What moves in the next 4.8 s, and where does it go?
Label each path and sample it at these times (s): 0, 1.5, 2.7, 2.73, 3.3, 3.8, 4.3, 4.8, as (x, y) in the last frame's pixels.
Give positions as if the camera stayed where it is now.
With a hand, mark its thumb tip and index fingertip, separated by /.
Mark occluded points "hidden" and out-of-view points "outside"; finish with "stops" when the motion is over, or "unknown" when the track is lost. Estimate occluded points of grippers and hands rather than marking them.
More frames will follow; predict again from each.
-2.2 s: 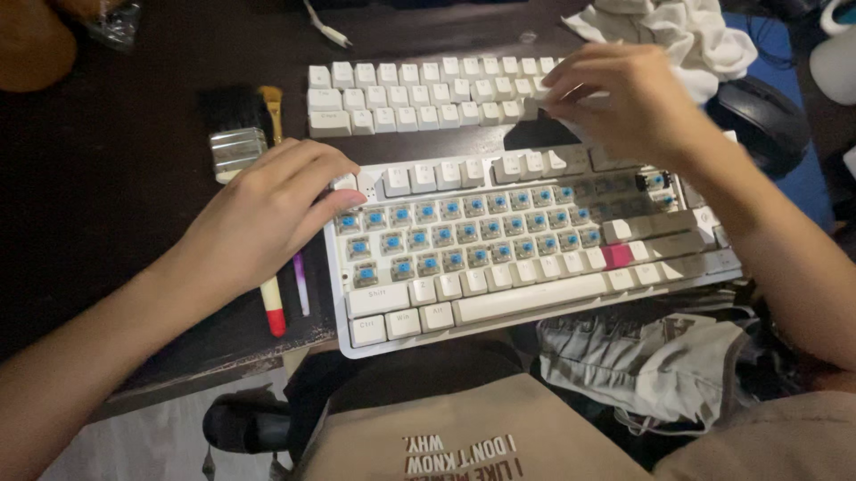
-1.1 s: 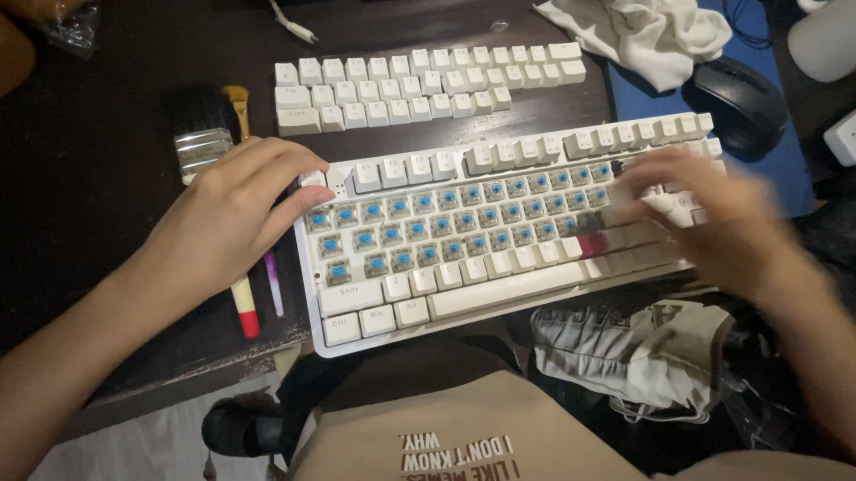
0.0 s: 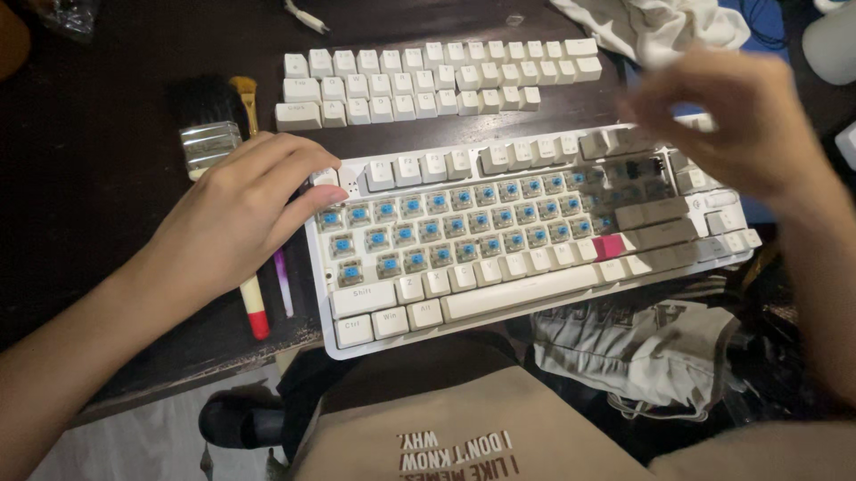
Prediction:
white apostrophe keycap: (627, 218) (551, 101) (556, 96) stops
white Enter keycap: (665, 211) (665, 211) (657, 209) (658, 209) (658, 218) (633, 88) (585, 94) (585, 94)
right hand: (633, 124)/(622, 108) (555, 104)/(563, 90) (676, 230)/(663, 196) (675, 230)/(663, 196) (683, 225)/(676, 192) (632, 93)/(626, 77) (625, 100)/(629, 86) (663, 251)/(648, 219)

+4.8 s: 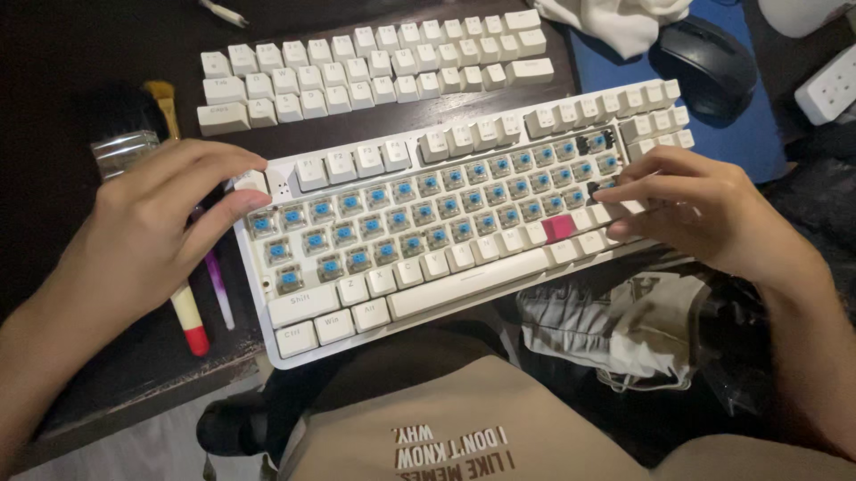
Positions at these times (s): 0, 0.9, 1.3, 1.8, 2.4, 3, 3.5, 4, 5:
white Shift keycap: (623, 208) (627, 218) (631, 69) (527, 107) stops
white slash keycap: (582, 220) (582, 220) (582, 220) (582, 220) (582, 220) (581, 226) (560, 78) (495, 118) (494, 110)
right hand: (621, 232)/(603, 200) (629, 236)/(620, 203) (640, 89)/(641, 58) (548, 106)/(529, 92) (598, 241)/(585, 200) (589, 246)/(578, 213) (576, 96)/(572, 65) (507, 122)/(502, 100) (572, 253)/(555, 222)

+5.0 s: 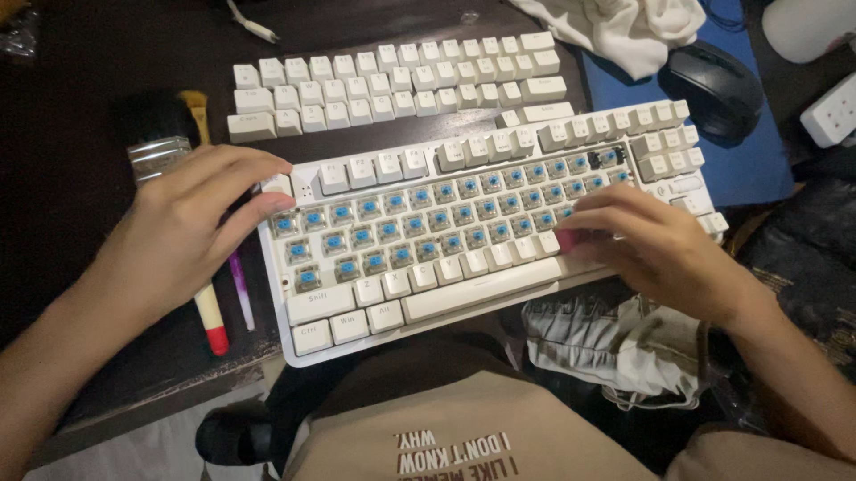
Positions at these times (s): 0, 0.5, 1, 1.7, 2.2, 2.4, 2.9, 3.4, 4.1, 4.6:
pink keycap: (567, 240) (492, 114) (486, 122) stops
white comma keycap: (548, 243) (548, 243) (548, 243) (538, 247) (541, 250) (545, 249) (601, 221) (462, 123) stops
right hand: (582, 259)/(566, 229) (501, 122)/(492, 104) (541, 167)/(539, 149) (546, 263)/(539, 234) (557, 269)/(545, 238) (559, 275)/(536, 238) (592, 215)/(585, 197) (475, 127)/(472, 114) (517, 281)/(497, 239) (533, 274)/(502, 244)

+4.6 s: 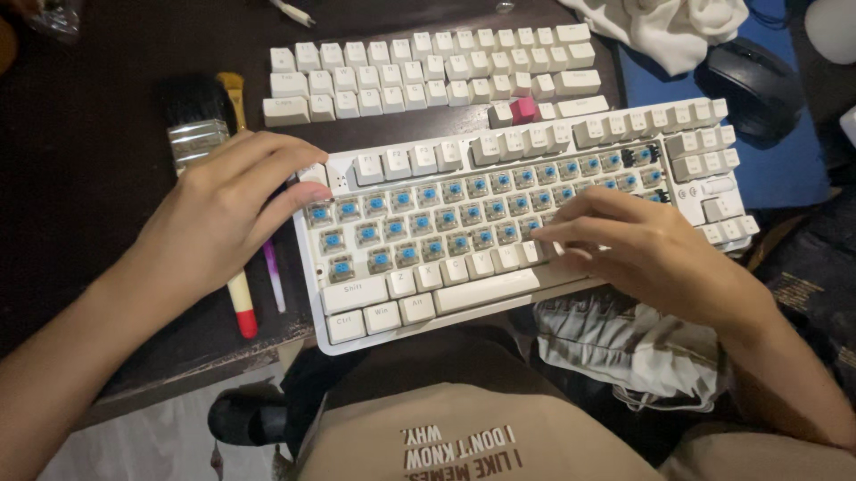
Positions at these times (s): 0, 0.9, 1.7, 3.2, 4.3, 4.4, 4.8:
white M keycap: (550, 250) (491, 118) (478, 117) stops
white N keycap: (530, 254) (530, 254) (524, 254) (525, 256) (455, 125) stops
right hand: (567, 268)/(536, 236) (497, 122)/(490, 110) (535, 280)/(516, 243) (542, 277)/(519, 244) (462, 128)/(462, 114) (461, 125)/(459, 111) (507, 281)/(486, 242)

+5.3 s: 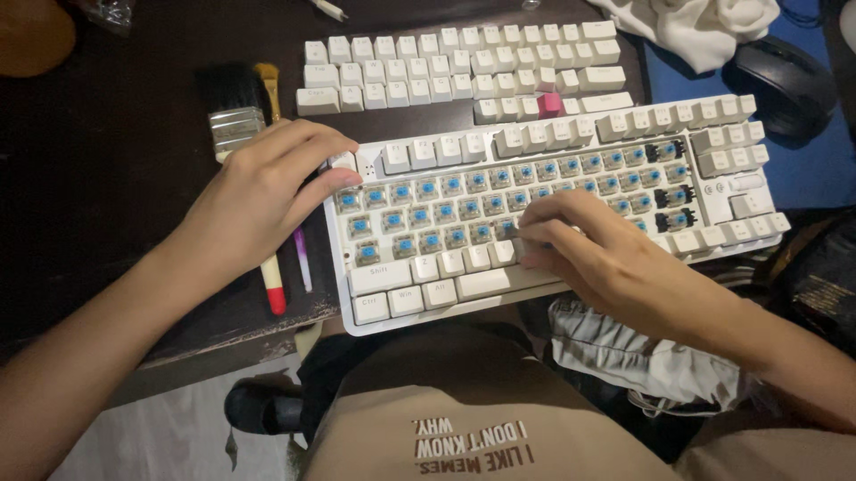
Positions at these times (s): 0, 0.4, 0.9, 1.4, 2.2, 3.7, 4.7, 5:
white B keycap: (526, 250) (525, 249) (557, 138) (512, 129) (466, 112) stops
white V keycap: (502, 253) (502, 253) (502, 253) (502, 253) (502, 253) (526, 120) (446, 110) (446, 109)
right hand: (533, 272)/(532, 239) (538, 272)/(528, 237) (562, 146)/(548, 116) (521, 134)/(506, 124) (475, 118)/(479, 100) (532, 130)/(533, 106) (449, 113)/(455, 94) (526, 235)/(511, 217)

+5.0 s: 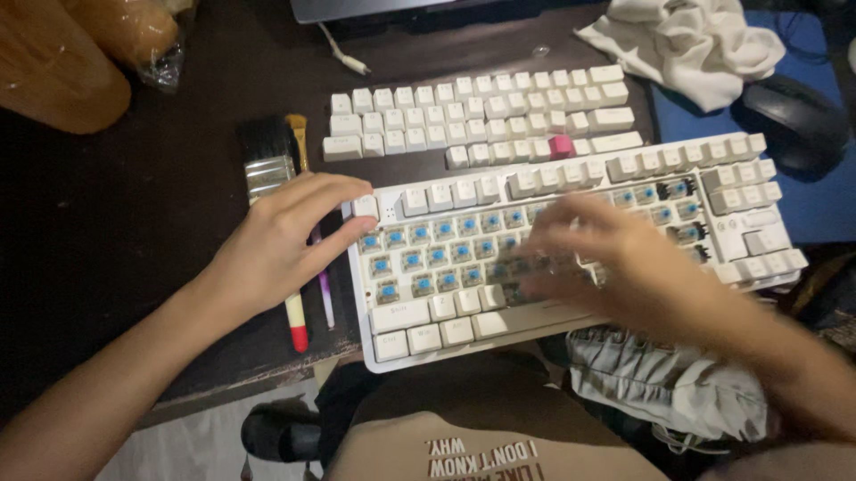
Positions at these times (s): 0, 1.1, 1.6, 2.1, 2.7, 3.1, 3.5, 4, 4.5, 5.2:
white C keycap: (491, 297) (491, 297) (491, 297) (491, 297) (491, 297) (490, 294) (506, 157) (436, 163) (436, 171) (436, 171)
right hand: (534, 278)/(520, 261) (500, 332)/(479, 291) (495, 321)/(492, 289) (510, 297)/(503, 271) (499, 323)/(486, 283) (517, 320)/(496, 285) (512, 175)/(512, 145) (436, 176)/(443, 155) (445, 179)/(458, 157) (480, 328)/(473, 297)

